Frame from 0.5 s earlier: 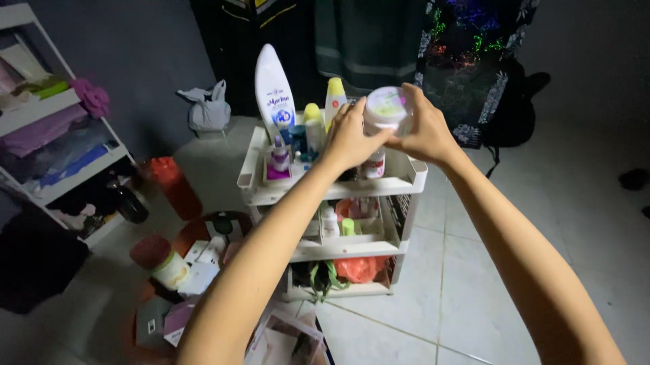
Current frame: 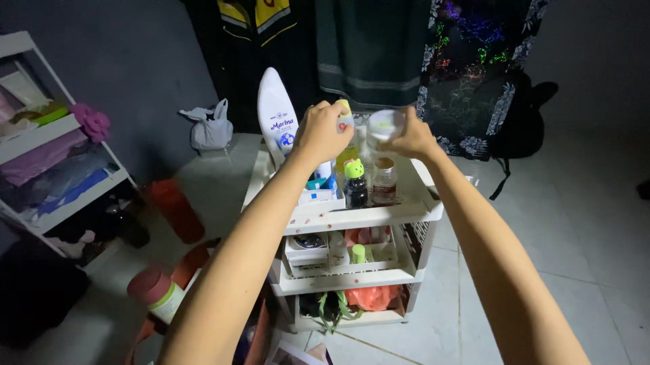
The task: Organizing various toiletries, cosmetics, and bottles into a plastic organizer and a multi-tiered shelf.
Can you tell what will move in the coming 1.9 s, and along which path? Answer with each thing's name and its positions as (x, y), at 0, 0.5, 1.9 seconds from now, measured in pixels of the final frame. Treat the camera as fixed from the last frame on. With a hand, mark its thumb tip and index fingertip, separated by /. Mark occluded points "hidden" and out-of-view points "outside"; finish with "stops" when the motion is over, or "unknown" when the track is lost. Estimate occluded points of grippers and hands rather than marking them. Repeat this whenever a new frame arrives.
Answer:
round translucent jar with white lid: (385, 130) (377, 144) (379, 156)
small pale bottle with yellow cap: (324, 153) (322, 148) (319, 127)
left hand: (351, 125)/(346, 113) (325, 136)/(322, 126) (317, 126)/(314, 96)
right hand: (379, 149)/(404, 108) (378, 161)/(389, 124) (391, 151)/(389, 135)

